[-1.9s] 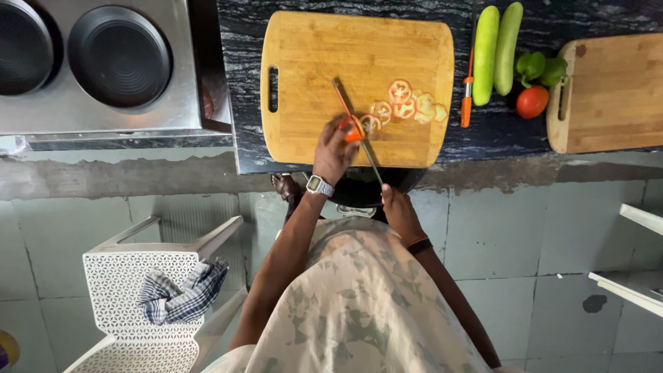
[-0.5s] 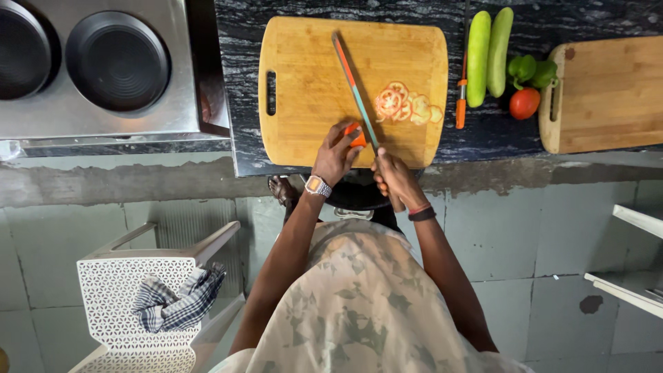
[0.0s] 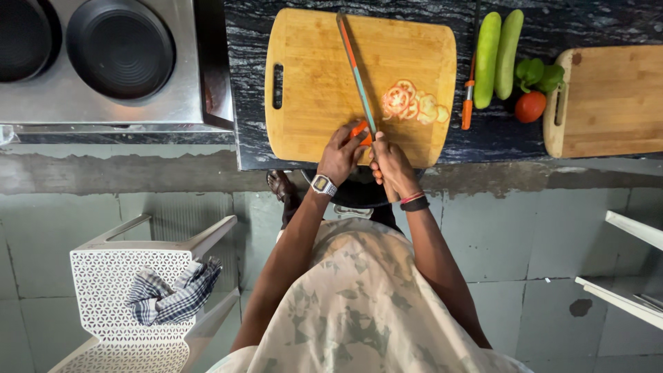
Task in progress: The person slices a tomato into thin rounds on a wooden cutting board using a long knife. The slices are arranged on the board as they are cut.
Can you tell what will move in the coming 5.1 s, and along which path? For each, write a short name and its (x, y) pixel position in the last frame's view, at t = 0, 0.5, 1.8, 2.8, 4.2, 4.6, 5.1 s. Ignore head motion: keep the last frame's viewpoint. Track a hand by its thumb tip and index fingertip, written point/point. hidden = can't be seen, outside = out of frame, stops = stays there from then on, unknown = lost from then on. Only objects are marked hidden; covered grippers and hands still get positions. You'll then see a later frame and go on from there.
long knife with orange and teal blade: (366, 108) (366, 111) (381, 164) (383, 143) (366, 124) (378, 165) (390, 190)
left hand: (364, 147)/(367, 129) (364, 147)/(367, 130) (362, 144)/(360, 125) (362, 141)/(359, 124) (363, 144)/(364, 128) (363, 143)/(363, 126) (361, 138)/(354, 121)
right hand: (381, 131)/(374, 157) (380, 141)/(375, 165) (399, 196)/(393, 215) (403, 170)/(395, 191) (379, 156)/(378, 159) (392, 198)/(390, 206) (404, 219)/(403, 227)

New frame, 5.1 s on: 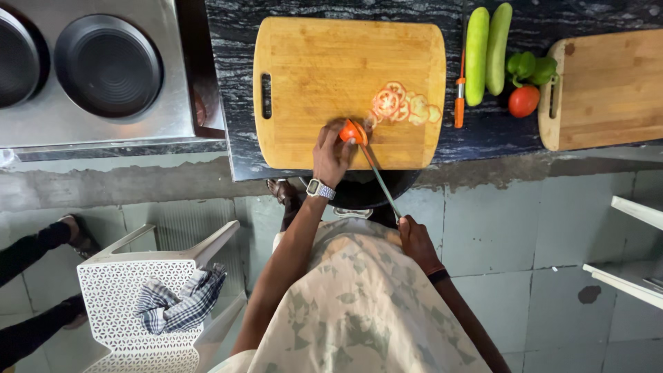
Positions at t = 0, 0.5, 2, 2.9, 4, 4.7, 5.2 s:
long knife with orange and teal blade: (385, 190) (387, 188) (370, 72) (504, 105) (353, 102) (344, 94) (343, 90)
round red tomato slice: hidden (367, 131) (380, 118) (425, 135) (370, 97) stops
right hand: (401, 218)/(400, 226) (401, 217)/(402, 229) (386, 122)/(398, 110) (440, 141)/(454, 146) (368, 139)/(362, 156) (365, 133)/(357, 154) (360, 135)/(354, 157)

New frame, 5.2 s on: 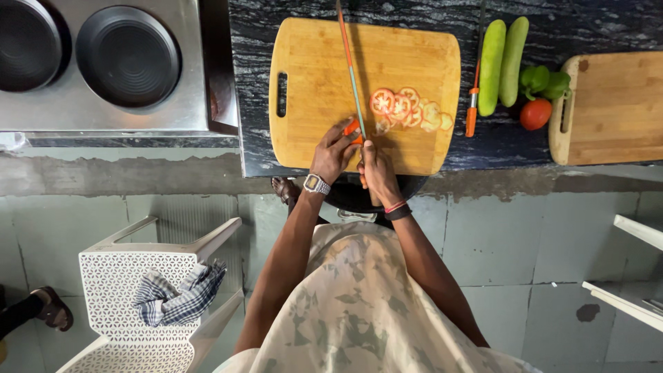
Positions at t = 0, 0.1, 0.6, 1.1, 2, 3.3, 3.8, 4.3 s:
long knife with orange and teal blade: (356, 95) (354, 96) (356, 101) (363, 129) (378, 173) (392, 201) (397, 214) (401, 218)
right hand: (370, 141)/(363, 162) (370, 141)/(363, 161) (372, 144)/(365, 166) (378, 168)/(373, 186) (395, 207)/(392, 227) (413, 238)/(415, 262) (419, 259)/(424, 272) (422, 250)/(424, 280)

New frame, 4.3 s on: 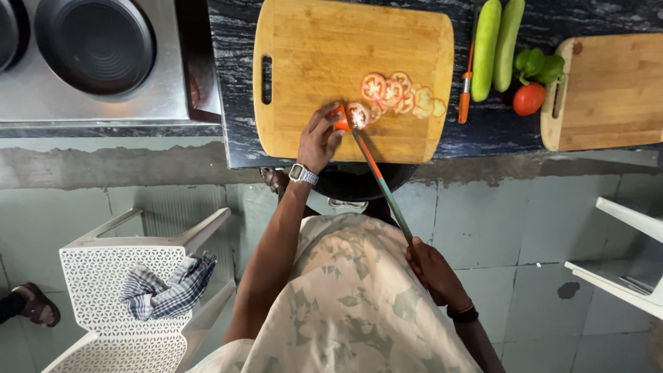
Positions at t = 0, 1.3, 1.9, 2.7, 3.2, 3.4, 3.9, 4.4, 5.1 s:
long knife with orange and teal blade: (394, 205) (390, 181) (388, 183) (384, 183) (378, 184) (378, 183) (379, 183) (386, 191) (384, 168)
round red tomato slice: (357, 115) (357, 115) (357, 115) (357, 115) (357, 115) (357, 115) (357, 115) (357, 115) (368, 101)
left hand: (342, 130)/(338, 116) (347, 134)/(340, 110) (348, 130)/(341, 108) (356, 129)/(338, 102) (355, 128)/(335, 101) (354, 128)/(335, 101) (354, 132)/(340, 104) (342, 121)/(320, 99) (357, 135)/(342, 104)
right hand: (416, 237)/(417, 266) (412, 211)/(408, 231) (406, 210)/(408, 227) (399, 208)/(399, 218) (391, 209)/(397, 215) (393, 210)/(397, 216) (391, 206)/(390, 215) (397, 213)/(398, 222) (399, 199)/(397, 212)

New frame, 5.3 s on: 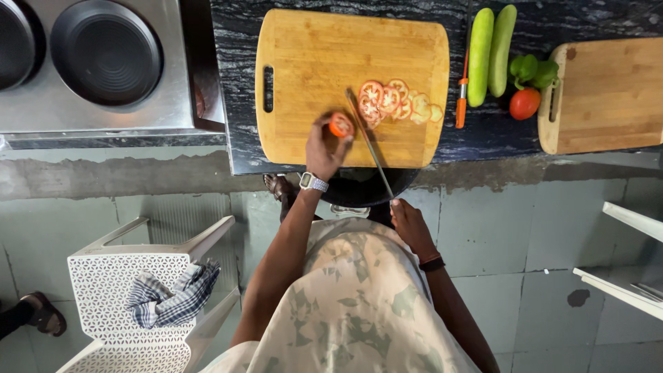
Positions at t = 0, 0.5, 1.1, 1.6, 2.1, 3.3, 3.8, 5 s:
long knife with orange and teal blade: (380, 169) (356, 129) (342, 98) (341, 96) (342, 96) (354, 131) (364, 161) (399, 204)
left hand: (351, 135)/(330, 116) (350, 141)/(344, 123) (347, 140)/(346, 124) (346, 140)/(346, 124) (347, 140)/(346, 124) (348, 140)/(346, 124) (348, 141)/(344, 125) (346, 134)/(330, 112)
right hand: (396, 200)/(393, 215) (370, 163)/(368, 181) (357, 126)/(354, 149) (358, 127)/(356, 152) (360, 128)/(359, 153) (372, 168)/(370, 189) (383, 196)/(381, 218) (420, 225)/(413, 251)

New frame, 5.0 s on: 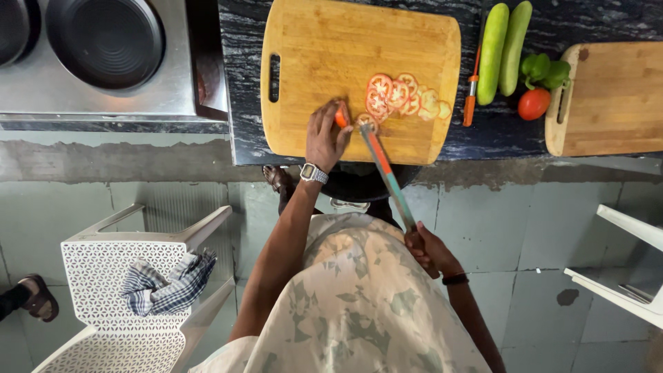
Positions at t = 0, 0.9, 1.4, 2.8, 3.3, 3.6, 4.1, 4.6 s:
long knife with orange and teal blade: (401, 199) (412, 177) (359, 97) (355, 97) (356, 108) (360, 122) (372, 165) (384, 190)
partly cut red tomato: (342, 116) (343, 118) (353, 123) stops
left hand: (352, 126)/(336, 102) (356, 133)/(344, 112) (357, 138)/(356, 122) (356, 139)/(356, 119) (356, 138)/(356, 121) (355, 138)/(355, 121) (354, 138)/(353, 119) (353, 133)/(346, 116)
right hand: (421, 221)/(413, 247) (434, 200)/(424, 229) (371, 127)/(362, 150) (369, 133)/(364, 158) (372, 147)/(368, 172) (374, 163)/(371, 186) (388, 201)/(387, 225) (404, 227)/(408, 247)

